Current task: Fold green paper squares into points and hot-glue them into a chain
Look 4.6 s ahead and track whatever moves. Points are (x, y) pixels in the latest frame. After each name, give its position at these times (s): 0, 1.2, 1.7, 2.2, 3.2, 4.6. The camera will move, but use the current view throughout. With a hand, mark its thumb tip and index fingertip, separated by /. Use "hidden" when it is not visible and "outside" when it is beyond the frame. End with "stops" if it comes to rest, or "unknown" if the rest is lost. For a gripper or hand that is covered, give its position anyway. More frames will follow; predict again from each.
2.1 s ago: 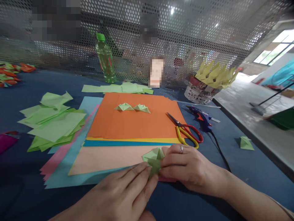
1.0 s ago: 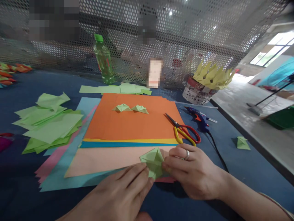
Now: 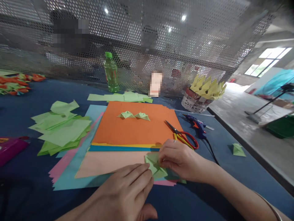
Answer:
light green folded paper: (155, 166) (153, 161) stops
left hand: (158, 200)/(155, 179) (156, 209)/(155, 181) (154, 209)/(154, 178) (155, 210)/(155, 177) (160, 210)/(155, 177) (157, 214)/(156, 180)
right hand: (162, 162)/(161, 167) (166, 166)/(160, 171) (167, 173)/(162, 174) (167, 172)/(160, 173) (166, 170)/(164, 172) (161, 162)/(161, 161)

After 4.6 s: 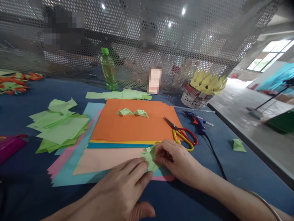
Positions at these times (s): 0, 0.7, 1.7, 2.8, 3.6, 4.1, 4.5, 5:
light green folded paper: (151, 158) (152, 162) (152, 162) (152, 163) (153, 161) (152, 160) (153, 161) (155, 162)
left hand: (154, 209)/(154, 176) (153, 201)/(150, 176) (157, 204)/(152, 180) (153, 212)/(153, 183) (151, 212)/(156, 181) outside/(157, 183) (151, 214)/(155, 183) (155, 213)/(156, 185)
right hand: (159, 159)/(159, 158) (166, 157)/(157, 163) (160, 171)/(159, 174) (162, 177)/(159, 174) (165, 176)/(167, 178) (167, 180)/(161, 181) (168, 173)/(163, 174) (171, 152)/(159, 150)

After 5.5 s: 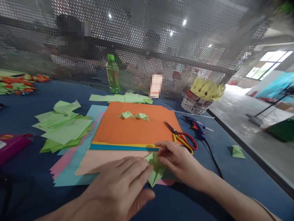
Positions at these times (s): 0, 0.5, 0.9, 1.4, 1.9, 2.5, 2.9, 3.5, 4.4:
light green folded paper: (155, 169) (154, 176) (152, 172) (150, 170) (150, 166) (149, 163) (150, 164) (153, 162) (152, 166)
left hand: (152, 187)/(155, 170) (145, 167)/(150, 158) (149, 167)/(153, 169) (150, 160)/(143, 169) (151, 171)/(147, 165) (147, 163)/(145, 153) (147, 164)/(143, 160) (144, 165)/(150, 158) (143, 173)/(149, 174)
right hand: (161, 158)/(156, 148) (162, 168)/(152, 151) (157, 168)/(153, 153) (158, 168)/(155, 151) (159, 164)/(156, 149) (159, 163)/(156, 151) (154, 174)/(152, 155) (163, 162)/(160, 164) (161, 163)/(159, 172)

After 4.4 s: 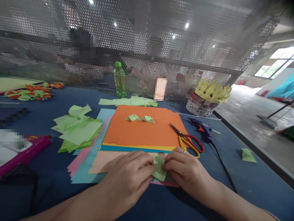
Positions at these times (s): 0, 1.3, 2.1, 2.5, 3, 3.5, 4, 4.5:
light green folded paper: (159, 167) (157, 161) stops
left hand: (151, 174)/(157, 175) (150, 160)/(145, 168) (150, 161)/(144, 167) (148, 162)/(145, 167) (149, 162)/(147, 166) (146, 171)/(146, 180) (149, 178)/(147, 179) (148, 167)/(142, 177)
right hand: (168, 164)/(166, 173) (164, 160)/(169, 167) (165, 161)/(169, 166) (166, 161)/(169, 165) (165, 161)/(169, 164) (165, 162)/(168, 162) (167, 161)/(168, 162) (171, 162)/(165, 161)

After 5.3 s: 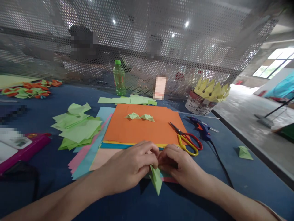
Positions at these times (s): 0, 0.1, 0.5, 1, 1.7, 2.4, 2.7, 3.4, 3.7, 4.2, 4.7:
light green folded paper: (156, 178) (160, 161) (158, 156) (156, 156) (157, 158) stops
left hand: (146, 165)/(156, 171) (151, 162)/(156, 164) (152, 156)/(156, 152) (149, 158)/(154, 148) (149, 158)/(156, 154) (150, 156)/(157, 153) (148, 156)/(155, 154) (151, 157)/(155, 157) (150, 157)/(153, 156) (150, 158)/(155, 152) (150, 158)/(156, 152)
right hand: (163, 164)/(162, 166) (165, 158)/(163, 161) (166, 150)/(161, 149) (163, 160)/(160, 155) (166, 158)/(159, 155) (164, 157)/(159, 154) (164, 158)/(158, 155) (165, 159)/(161, 157) stops

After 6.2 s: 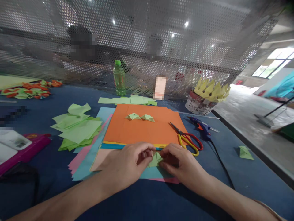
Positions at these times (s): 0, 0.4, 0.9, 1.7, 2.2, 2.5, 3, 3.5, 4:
light green folded paper: (156, 160) (158, 160) (157, 160) (156, 152) (155, 149) (155, 149) (156, 151) (157, 152) (156, 164)
left hand: (151, 156)/(154, 152) (153, 159)/(155, 155) (154, 154)/(156, 149) (156, 153)/(154, 154) (157, 151)/(154, 153) (155, 146)/(153, 156) (157, 150)/(156, 153) (158, 156)/(156, 153) (153, 159)/(158, 157)
right hand: (163, 164)/(162, 160) (163, 160)/(162, 160) (163, 155)/(161, 152) (169, 150)/(163, 151) (164, 158)/(163, 152) (164, 156)/(163, 156) (163, 159)/(163, 158) (164, 158)/(164, 150) (164, 158)/(161, 147)

